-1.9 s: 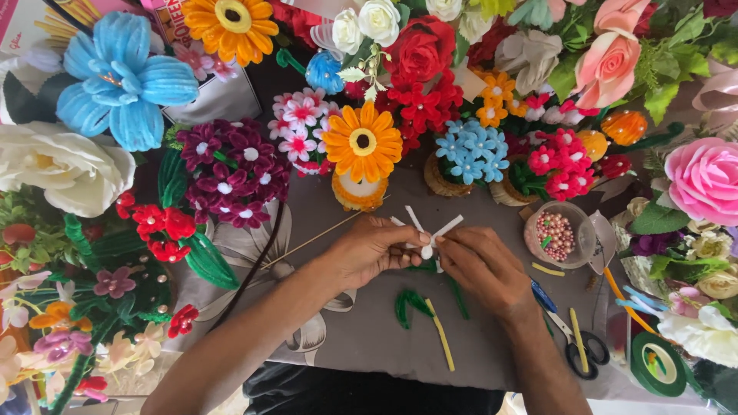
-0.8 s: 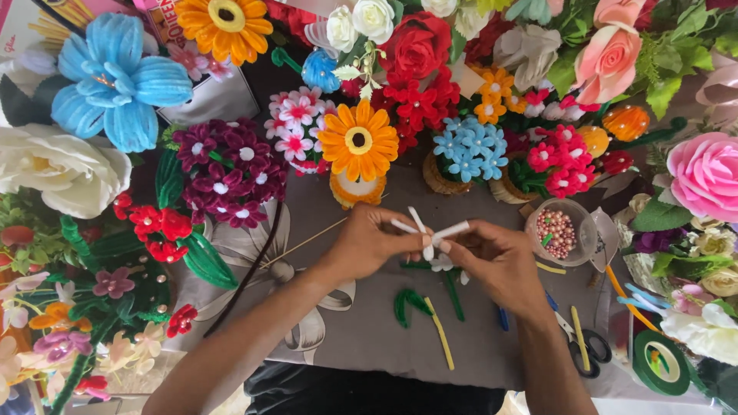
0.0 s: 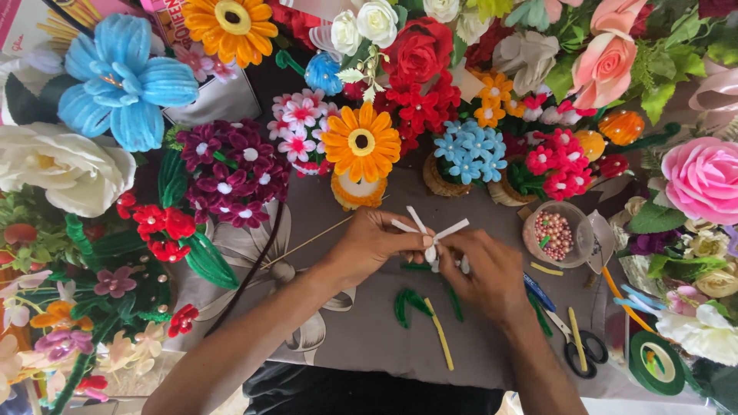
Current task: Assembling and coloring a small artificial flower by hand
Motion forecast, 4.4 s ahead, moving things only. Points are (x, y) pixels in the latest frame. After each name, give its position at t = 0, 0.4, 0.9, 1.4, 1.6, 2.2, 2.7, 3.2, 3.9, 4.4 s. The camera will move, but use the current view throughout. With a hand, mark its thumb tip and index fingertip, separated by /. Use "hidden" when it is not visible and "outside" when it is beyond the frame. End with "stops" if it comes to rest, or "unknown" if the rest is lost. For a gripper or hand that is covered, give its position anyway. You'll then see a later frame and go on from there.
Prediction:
right hand: (439, 245)/(441, 245) (445, 250)/(447, 258) (457, 239)/(453, 233) (447, 235)/(449, 232) (446, 237)/(450, 233) (453, 234)/(455, 230) (448, 233)/(442, 228) (448, 234)/(444, 233) (442, 242)/(442, 240) (445, 242)/(439, 240)

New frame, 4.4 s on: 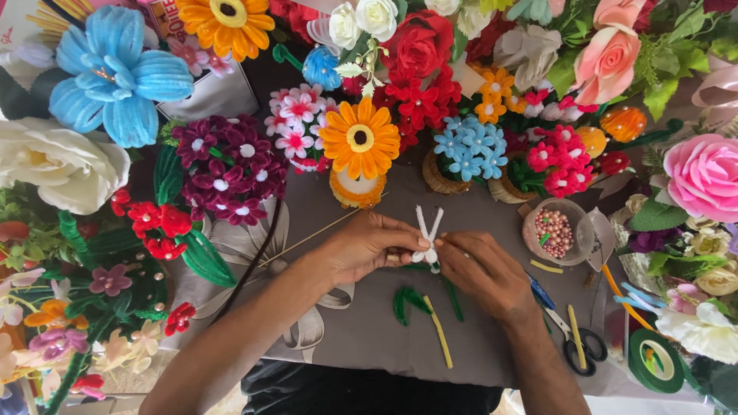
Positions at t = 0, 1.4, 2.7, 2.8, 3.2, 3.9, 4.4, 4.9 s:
white pipe-cleaner flower, no green stem: (428, 246) (430, 246) (439, 232) (439, 232) (434, 233) (435, 231) (433, 232) (431, 237)
left hand: (424, 245)/(429, 237) (427, 246)/(430, 236) (437, 240)/(434, 228) (437, 238)/(434, 227) (433, 235)/(431, 227) (437, 235)/(434, 229) (427, 235)/(427, 224) (427, 238)/(426, 226)
right hand: (444, 239)/(438, 238) (440, 250)/(438, 244) (452, 230)/(454, 231) (449, 228)/(452, 229) (445, 233)/(448, 229) (447, 231)/(441, 223) (446, 234)/(446, 230) (443, 237)/(443, 236)

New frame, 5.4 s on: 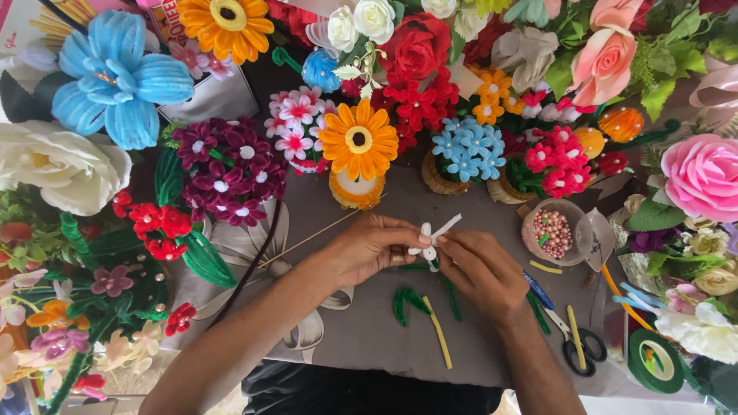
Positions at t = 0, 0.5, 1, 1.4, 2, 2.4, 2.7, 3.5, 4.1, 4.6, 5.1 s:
right hand: (436, 243)/(441, 243) (436, 249)/(438, 252) (437, 245)/(436, 249) (436, 245)/(435, 249) (436, 244)/(434, 252) (440, 246)/(441, 254) (436, 254)/(433, 237) (437, 243)/(439, 247) (453, 239)/(450, 232) (456, 231)/(458, 224) (449, 233)/(454, 227)

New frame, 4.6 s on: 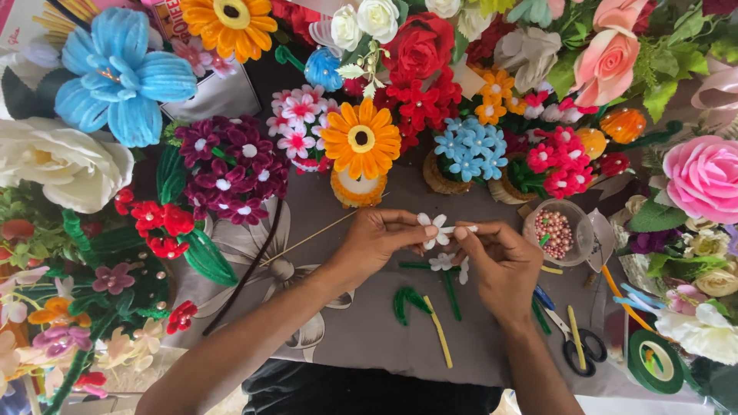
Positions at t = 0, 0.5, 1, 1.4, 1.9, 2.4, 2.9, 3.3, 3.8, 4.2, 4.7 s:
white pipe-cleaner flower, no green stem: (435, 232) (434, 232) (431, 232) (430, 231) (427, 233) (428, 242) (431, 248) (428, 239) (428, 247) (431, 246) (430, 257)
left hand: (433, 232)/(432, 224) (434, 232)/(431, 227) (438, 236)/(433, 228) (431, 231)/(427, 225) (427, 231)/(425, 225) (423, 240)/(426, 236) (431, 250)/(431, 237) (427, 243)/(427, 232) (428, 248)/(426, 239) (433, 250)/(433, 240) (434, 268)/(432, 255)
right hand: (458, 230)/(459, 224) (450, 232)/(456, 226) (449, 231)/(442, 222) (445, 233)/(444, 223) (442, 238)/(443, 231) (442, 241)/(442, 240) (437, 250)/(440, 252) (441, 250)/(440, 243) (439, 248)/(439, 249) (441, 248)/(441, 253) (444, 252)/(440, 255)

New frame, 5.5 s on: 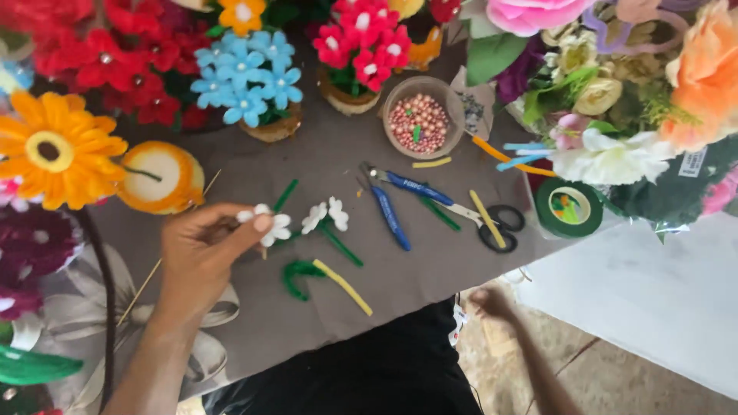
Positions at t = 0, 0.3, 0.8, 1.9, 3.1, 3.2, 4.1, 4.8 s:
white pipe-cleaner flower, no green stem: (266, 225) (269, 234) (278, 234) (274, 235) (297, 244) (299, 247) (266, 237) (259, 241)
small white flower with green stem: (330, 234) (330, 234) (330, 234) (330, 234) (330, 234) (330, 234) (337, 228) (338, 185)
left hand: (269, 220)/(268, 219) (271, 229)/(267, 227) (279, 229)/(284, 230) (273, 231)/(275, 225) (296, 258)/(298, 232) (295, 260)/(299, 234) (262, 247)/(266, 229) (252, 239)/(263, 236)
right hand: (475, 297)/(472, 291) (452, 329)/(459, 344) (442, 346)/(444, 333) (484, 332)/(479, 329) unknown

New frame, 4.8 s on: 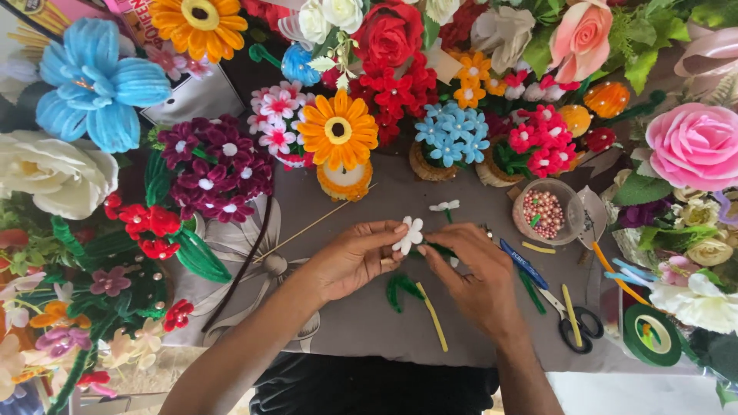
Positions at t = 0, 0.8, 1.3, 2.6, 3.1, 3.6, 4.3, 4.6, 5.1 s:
white pipe-cleaner flower, no green stem: (408, 235) (416, 238) (418, 244) (411, 255) (431, 254) (446, 255) (440, 257) stops
black-handled scissors: (571, 319) (571, 319) (571, 319) (571, 319) (571, 319) (571, 319) (571, 319) (571, 319) (583, 331)
left hand: (404, 231)/(412, 232) (406, 235)/(414, 235) (406, 240)/(413, 239) (412, 256)/(407, 245) (431, 259)/(429, 246) (443, 259)/(444, 246) (437, 261)/(440, 249) stops
right hand: (427, 247)/(423, 234) (423, 244)/(421, 237) (429, 251)/(433, 233) (473, 340)/(484, 343) (485, 374)/(508, 376) unknown

